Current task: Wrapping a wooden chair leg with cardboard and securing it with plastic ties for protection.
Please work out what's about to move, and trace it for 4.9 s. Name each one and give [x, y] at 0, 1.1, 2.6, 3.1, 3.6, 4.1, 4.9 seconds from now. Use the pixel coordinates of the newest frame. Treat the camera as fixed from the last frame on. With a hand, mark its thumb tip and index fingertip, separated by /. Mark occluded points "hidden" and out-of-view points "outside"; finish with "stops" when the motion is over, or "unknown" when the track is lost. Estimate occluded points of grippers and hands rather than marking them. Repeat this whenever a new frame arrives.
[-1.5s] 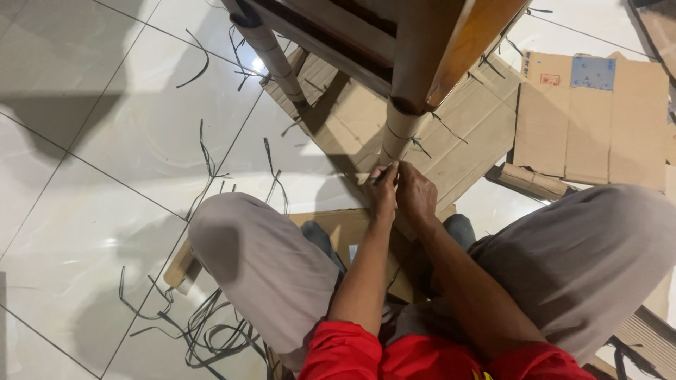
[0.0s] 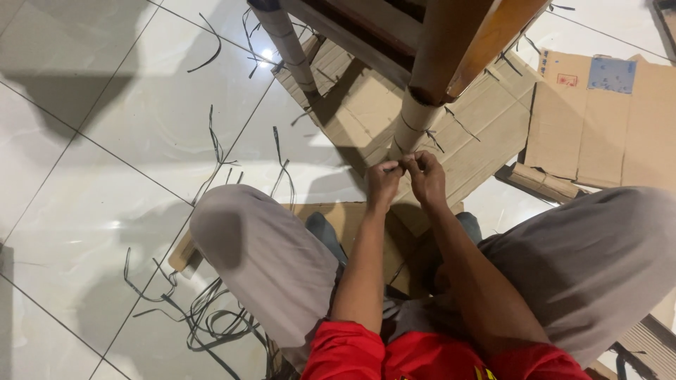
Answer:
black plastic tie: [401, 163] [400, 159] [405, 157] [402, 154] [404, 152] [410, 150] [412, 158]
left hand: [399, 167]/[397, 163] [402, 162]/[396, 166] [405, 165]/[406, 165] [385, 158]/[388, 158] [387, 155]/[385, 154] [381, 150]/[381, 159] [391, 138]/[393, 145]
right hand: [404, 158]/[406, 161] [406, 168]/[401, 164] [412, 158]/[412, 171] [414, 156]/[416, 155] [426, 155]/[425, 159] [439, 145]/[437, 151] [455, 129]/[455, 142]

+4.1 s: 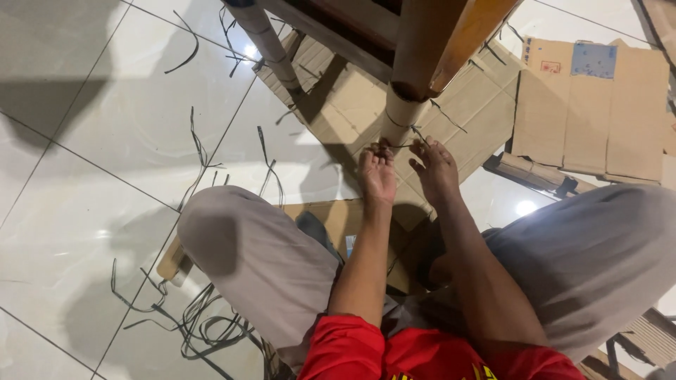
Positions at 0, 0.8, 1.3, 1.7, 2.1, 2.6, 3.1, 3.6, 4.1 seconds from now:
black plastic tie: [398, 146] [401, 154] [399, 148] [394, 147] [391, 156] [390, 163] [396, 157] [392, 154] [386, 150]
left hand: [370, 147]/[370, 155] [380, 134]/[382, 142] [369, 139]/[371, 146] [370, 142]/[371, 148] [377, 151]/[385, 157] [379, 154]/[384, 158] [392, 163]/[399, 156] [388, 160]/[389, 156] [369, 147]/[381, 151]
right hand: [427, 140]/[426, 146] [443, 123]/[444, 136] [432, 129]/[433, 142] [405, 148]/[408, 148] [399, 150]/[403, 151] [397, 155]/[397, 156] stops

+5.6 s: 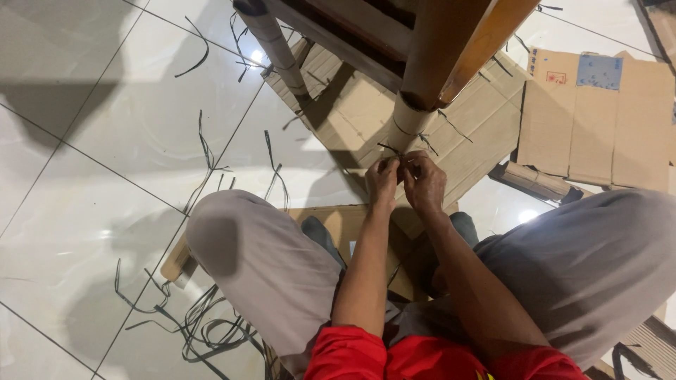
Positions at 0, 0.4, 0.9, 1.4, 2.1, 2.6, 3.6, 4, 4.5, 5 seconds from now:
left hand: [396, 160]/[399, 161] [395, 160]/[400, 163] [393, 161]/[393, 160] [395, 162]/[394, 161] [391, 159]/[391, 163] [384, 164]/[386, 157] [389, 162]/[390, 157] [388, 173]/[391, 175] [393, 195]/[389, 194] [394, 194]/[389, 194]
right hand: [402, 166]/[407, 164] [406, 167]/[404, 165] [404, 166]/[401, 162] [398, 162]/[399, 164] [406, 168]/[411, 170] [414, 169]/[416, 173] [406, 184]/[400, 179] [409, 198]/[402, 193] [408, 203]/[402, 199] [411, 202]/[404, 199]

